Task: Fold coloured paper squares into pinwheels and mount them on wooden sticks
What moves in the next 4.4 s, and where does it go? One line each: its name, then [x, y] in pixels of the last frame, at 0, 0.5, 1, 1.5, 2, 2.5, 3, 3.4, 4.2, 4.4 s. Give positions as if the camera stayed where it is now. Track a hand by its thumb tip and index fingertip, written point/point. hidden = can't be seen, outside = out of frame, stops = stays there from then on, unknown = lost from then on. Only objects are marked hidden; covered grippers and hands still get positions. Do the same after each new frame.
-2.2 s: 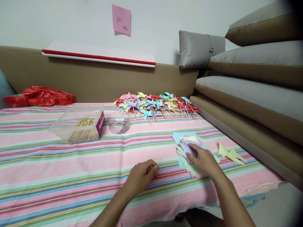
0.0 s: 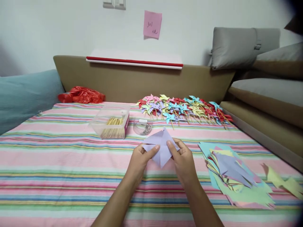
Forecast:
purple paper pinwheel sheet: [161, 147] [155, 153] [159, 153] [158, 149] [158, 148] [159, 148] [160, 149] [161, 150] [170, 152] [174, 148]
left hand: [161, 145]/[160, 143] [156, 149]/[154, 146] [161, 155]/[161, 150] [158, 152]/[155, 145] [158, 153]/[158, 151] [163, 155]/[163, 154] [163, 154]/[163, 161] [164, 154]/[162, 164] [169, 162]/[168, 151] [174, 163]/[171, 155]
right hand: [168, 140]/[166, 140] [163, 148]/[160, 150] [169, 151]/[171, 146] [163, 163]/[159, 158] [166, 157]/[164, 157] [168, 153]/[164, 154] [167, 155]/[164, 155] [166, 155]/[168, 152] [172, 152]/[169, 152] [176, 149]/[172, 147]

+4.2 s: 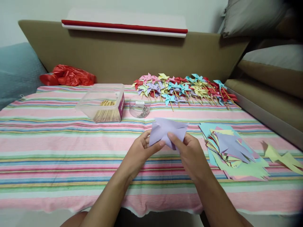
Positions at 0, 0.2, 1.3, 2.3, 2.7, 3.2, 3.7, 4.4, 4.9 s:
purple paper pinwheel sheet: [167, 132] [172, 128] [151, 128] [160, 130] [160, 130] [164, 134] [166, 141] [172, 131] [165, 133]
left hand: [166, 143]/[165, 132] [172, 144]/[168, 135] [150, 129]/[150, 135] [160, 133]/[158, 139] [162, 134]/[156, 142] [164, 137]/[156, 146] [164, 143]/[160, 136] [170, 142]/[165, 135] [161, 133]/[159, 137]
right hand: [169, 133]/[166, 133] [174, 129]/[169, 127] [162, 144]/[158, 139] [164, 136]/[164, 137] [164, 136]/[165, 138] [169, 138]/[165, 134] [164, 144]/[161, 139] [169, 131]/[168, 132] [163, 134]/[161, 132]

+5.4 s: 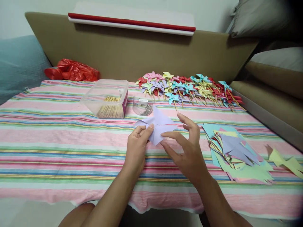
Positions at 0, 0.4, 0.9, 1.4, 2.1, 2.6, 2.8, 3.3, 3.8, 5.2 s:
purple paper pinwheel sheet: [158, 125] [162, 128] [164, 128] [165, 128] [169, 130] [171, 142] [171, 141] [171, 130] [166, 132] [164, 130]
left hand: [156, 124]/[152, 131] [161, 128]/[158, 134] [164, 130]/[159, 136] [165, 130]/[161, 137] [168, 131]/[161, 139] [171, 146]/[165, 147] [168, 141]/[166, 141] [169, 132]/[170, 134] [164, 130]/[163, 138] [165, 131]/[164, 138]
right hand: [166, 141]/[163, 137] [170, 134]/[168, 135] [169, 134]/[170, 135] [169, 133]/[170, 135] [170, 132]/[178, 122] [168, 144]/[165, 140] [168, 141]/[166, 137] [170, 132]/[170, 133] [167, 132]/[164, 132] [170, 134]/[170, 136]

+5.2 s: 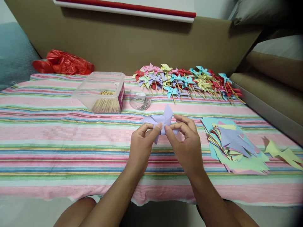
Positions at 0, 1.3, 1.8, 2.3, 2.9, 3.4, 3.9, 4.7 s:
purple paper pinwheel sheet: [161, 124] [152, 124] [133, 132] [124, 132] [122, 131] [119, 130] [139, 121] [157, 114]
left hand: [162, 124]/[161, 133] [152, 124]/[151, 134] [133, 133]/[130, 143] [122, 134]/[119, 144] [120, 131]/[118, 141] [119, 131]/[117, 140] [139, 121]/[134, 129] [160, 117]/[154, 126]
right hand: [168, 128]/[167, 130] [156, 134]/[158, 135] [150, 97]/[151, 99] [139, 104]/[141, 101] [139, 98]/[142, 95] [180, 135]/[179, 135] [179, 146]/[174, 135] [163, 117]/[162, 120]

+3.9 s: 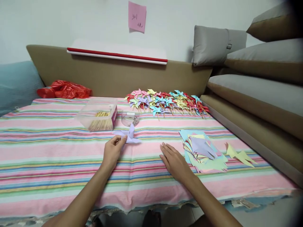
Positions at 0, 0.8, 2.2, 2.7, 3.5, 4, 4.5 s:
purple paper pinwheel sheet: [128, 136] [141, 130] [142, 132] [142, 132] [145, 133] stops
left hand: [128, 136]/[124, 143] [143, 132]/[140, 139] [143, 134]/[142, 139] [143, 134]/[141, 141] [146, 135]/[145, 140] stops
right hand: [161, 155]/[158, 146] [144, 132]/[145, 134] [146, 137]/[145, 139] [146, 137]/[145, 139] [147, 136]/[148, 139] [147, 135]/[154, 128] [147, 136]/[148, 135]

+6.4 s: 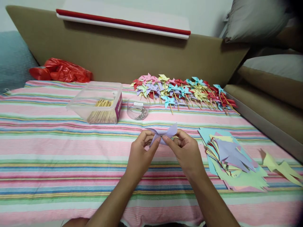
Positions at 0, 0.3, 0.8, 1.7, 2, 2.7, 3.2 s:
purple paper pinwheel sheet: [162, 135] [162, 137] [161, 145] [170, 127] [168, 128] [169, 131] [168, 130]
left hand: [161, 137]/[158, 139] [158, 139]/[158, 139] [153, 142]/[161, 139] [155, 138]/[162, 120] [155, 135]/[164, 119] [155, 135]/[167, 127] [154, 137]/[166, 125]
right hand: [165, 135]/[165, 136] [165, 138]/[167, 141] [166, 141]/[163, 141] [169, 128]/[166, 129] [167, 129]/[163, 128] [170, 133]/[162, 132] [168, 132]/[163, 134]

